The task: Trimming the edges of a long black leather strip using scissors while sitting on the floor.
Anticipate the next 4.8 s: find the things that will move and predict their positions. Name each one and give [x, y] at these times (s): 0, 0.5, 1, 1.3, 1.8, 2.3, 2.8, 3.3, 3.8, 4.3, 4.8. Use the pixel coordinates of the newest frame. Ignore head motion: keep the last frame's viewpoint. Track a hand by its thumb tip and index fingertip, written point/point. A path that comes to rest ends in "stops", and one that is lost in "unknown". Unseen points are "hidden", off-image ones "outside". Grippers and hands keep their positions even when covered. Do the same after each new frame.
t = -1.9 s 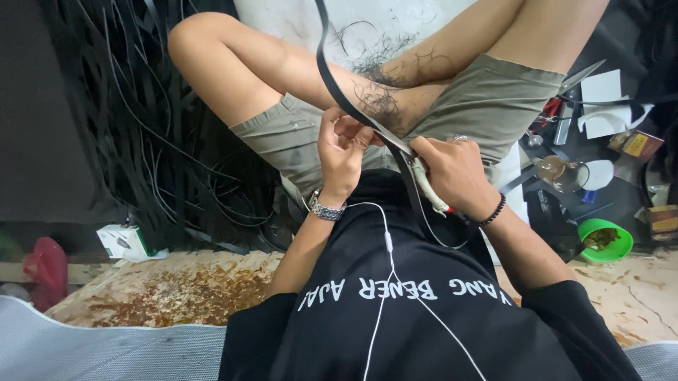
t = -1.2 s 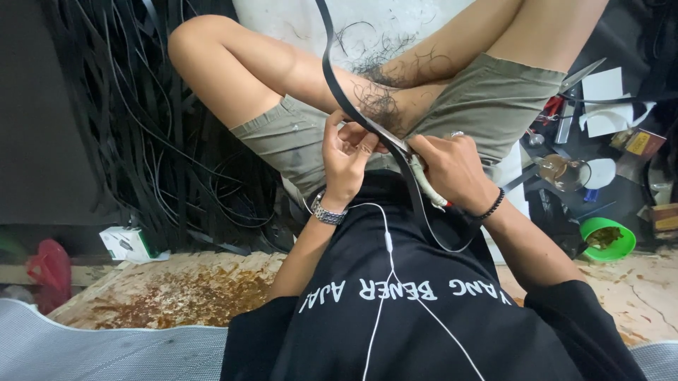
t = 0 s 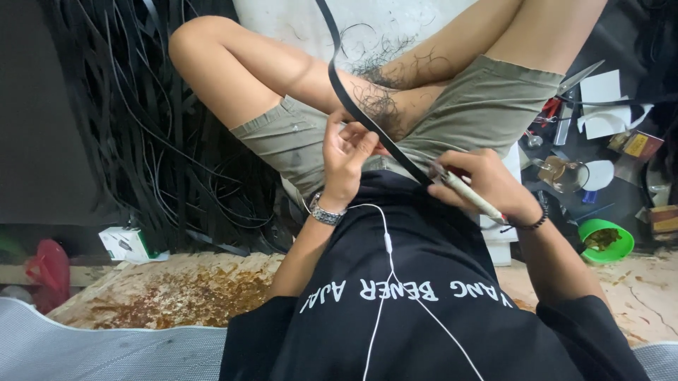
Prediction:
scissors with red and white wrapped handles: [451, 181] [426, 167] [416, 170] [413, 167] [414, 167] [413, 166] [412, 164] [420, 161] [426, 163] [414, 165] [411, 163]
left hand: [372, 136]/[354, 110] [362, 118]/[355, 99] [362, 121]/[349, 105] [367, 128]/[355, 113] [367, 130]/[356, 115] [372, 136]/[358, 112] [380, 141]/[366, 119] [373, 135]/[367, 116] [351, 117]/[342, 102] [366, 128]/[354, 111] [373, 135]/[358, 110]
right hand: [432, 190]/[435, 175] [407, 169]/[414, 167] [412, 169]/[420, 162] [421, 158]/[420, 162] [421, 157]/[420, 163] [420, 156]/[418, 160] [418, 152]/[417, 158] [402, 163]/[408, 161] [412, 168]/[427, 154] [419, 159]/[421, 161] [415, 152]/[418, 158]

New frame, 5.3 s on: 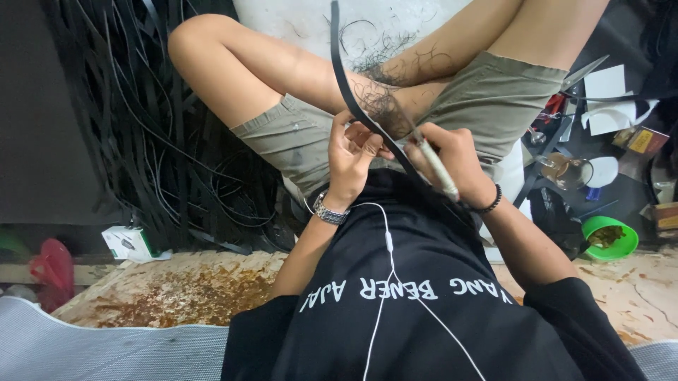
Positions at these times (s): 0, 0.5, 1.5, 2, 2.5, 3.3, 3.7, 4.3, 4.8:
scissors with red and white wrapped handles: [426, 150] [437, 149] [416, 159] [416, 158] [413, 159] [423, 166] [411, 147] [425, 164] [418, 165]
left hand: [378, 136]/[364, 110] [353, 110]/[339, 84] [374, 128]/[356, 107] [381, 132]/[363, 104] [383, 137]/[367, 106] [350, 112]/[345, 88] [369, 120]/[355, 99] [359, 118]/[348, 98] [368, 122]/[357, 106]
right hand: [411, 148]/[415, 151] [411, 152]/[421, 163] [415, 149]/[420, 155] [421, 144]/[419, 152] [422, 145]/[417, 153] [403, 162]/[411, 164] [387, 141]/[397, 136] [416, 160]/[422, 147] [421, 156]/[419, 154]

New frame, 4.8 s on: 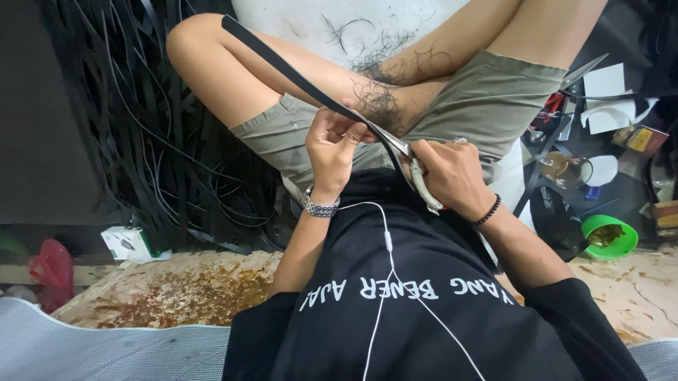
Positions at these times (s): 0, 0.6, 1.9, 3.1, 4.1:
long black leather strip: [360, 121] [357, 120] [369, 121] [364, 123] [387, 131]
scissors with red and white wrapped handles: [414, 165] [413, 165] [426, 158] [414, 164] [415, 159]
left hand: [364, 124]/[352, 107] [368, 130]/[355, 106] [391, 141]/[381, 112] [368, 129]/[354, 100] [392, 140]/[385, 110]
right hand: [417, 156]/[415, 155] [404, 159]/[410, 150] [403, 156]/[415, 163] [412, 153]/[417, 154] [426, 144]/[419, 150]

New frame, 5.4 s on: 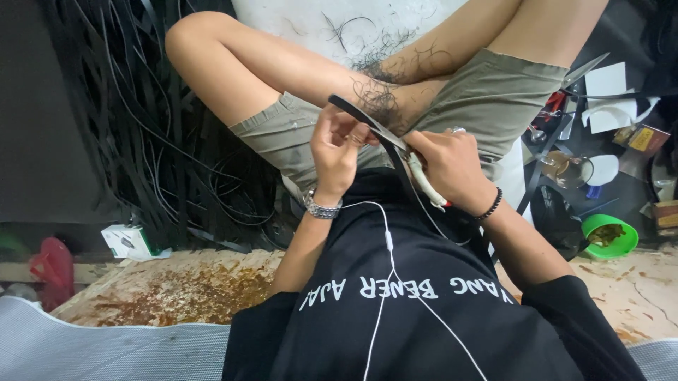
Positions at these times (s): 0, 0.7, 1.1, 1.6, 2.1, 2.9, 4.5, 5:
long black leather strip: [390, 150] [393, 152] [399, 159] [391, 142] [395, 162] [397, 164] [386, 116] [369, 51]
scissors with red and white wrapped handles: [412, 162] [412, 159] [414, 157] [418, 154] [422, 161] [411, 161] [468, 119] [430, 129]
left hand: [364, 124]/[347, 98] [372, 129]/[356, 97] [380, 131]/[366, 96] [384, 135]/[375, 106] [354, 122]/[339, 106] [373, 134]/[360, 116] [347, 116]/[350, 113] [362, 146]/[364, 117]
right hand: [406, 157]/[419, 154] [420, 146]/[415, 151] [418, 143]/[418, 150] [398, 153]/[408, 157] [408, 160]/[418, 151] [412, 151]/[416, 154] [417, 128]/[407, 113] [386, 8]/outside

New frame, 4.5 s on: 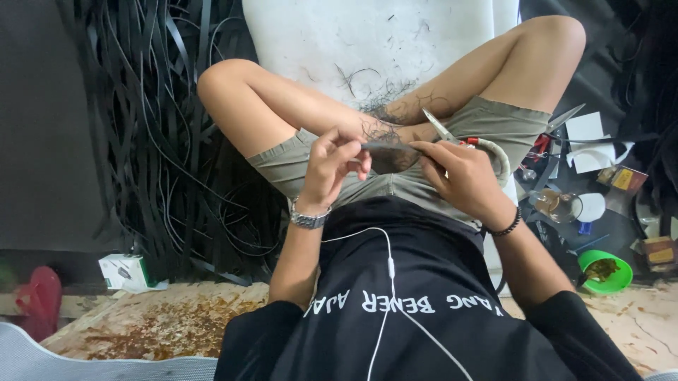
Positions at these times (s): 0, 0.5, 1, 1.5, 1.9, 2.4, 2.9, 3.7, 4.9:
long black leather strip: [394, 147] [381, 91] [320, 4] [314, 7] [341, 64] [354, 93] [350, 109] [350, 121] [375, 121]
scissors with red and white wrapped handles: [468, 151] [435, 158] [435, 158] [435, 158] [431, 152] [428, 146] [400, 176] [405, 177] [421, 161]
left hand: [359, 146]/[361, 143] [372, 172]/[374, 147] [367, 146]/[369, 140] [369, 136]/[371, 132] [371, 134]/[370, 133] [372, 145]/[373, 128] [376, 154]/[364, 123] [376, 159]/[363, 130] [396, 170]/[387, 136]
right hand: [422, 159]/[413, 146] [398, 58]/[390, 39] unknown

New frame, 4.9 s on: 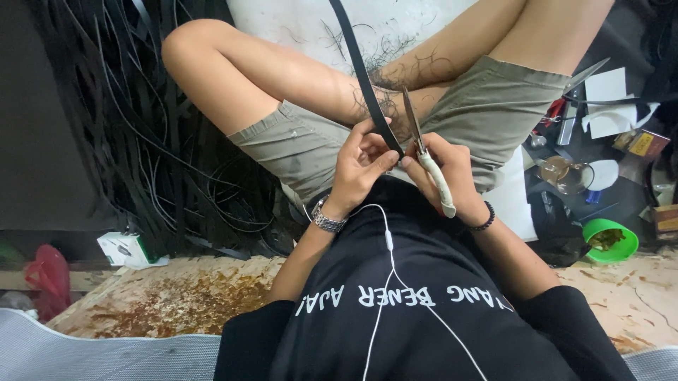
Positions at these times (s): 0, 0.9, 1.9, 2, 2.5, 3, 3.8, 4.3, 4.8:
long black leather strip: [371, 102] [350, 106] [367, 107] [364, 112] [346, 113] [352, 113] [359, 115] [364, 118] [352, 115]
scissors with red and white wrapped handles: [426, 161] [410, 177] [420, 159] [419, 166] [414, 175] [415, 173] [422, 171] [426, 177] [417, 173]
left hand: [395, 154]/[385, 117] [375, 142]/[363, 121] [387, 151]/[375, 115] [377, 144]/[368, 113] [371, 136]/[358, 119] [377, 141]/[363, 119] [387, 149]/[369, 111] [371, 137]/[352, 102] [374, 137]/[346, 102]
right hand: [404, 158]/[408, 156] [401, 174]/[409, 163] [405, 162]/[408, 160] [404, 164]/[407, 162] [411, 179]/[409, 153] [409, 175]/[418, 162] [420, 163]/[420, 163] [413, 173]/[419, 173] [409, 173]/[417, 164]

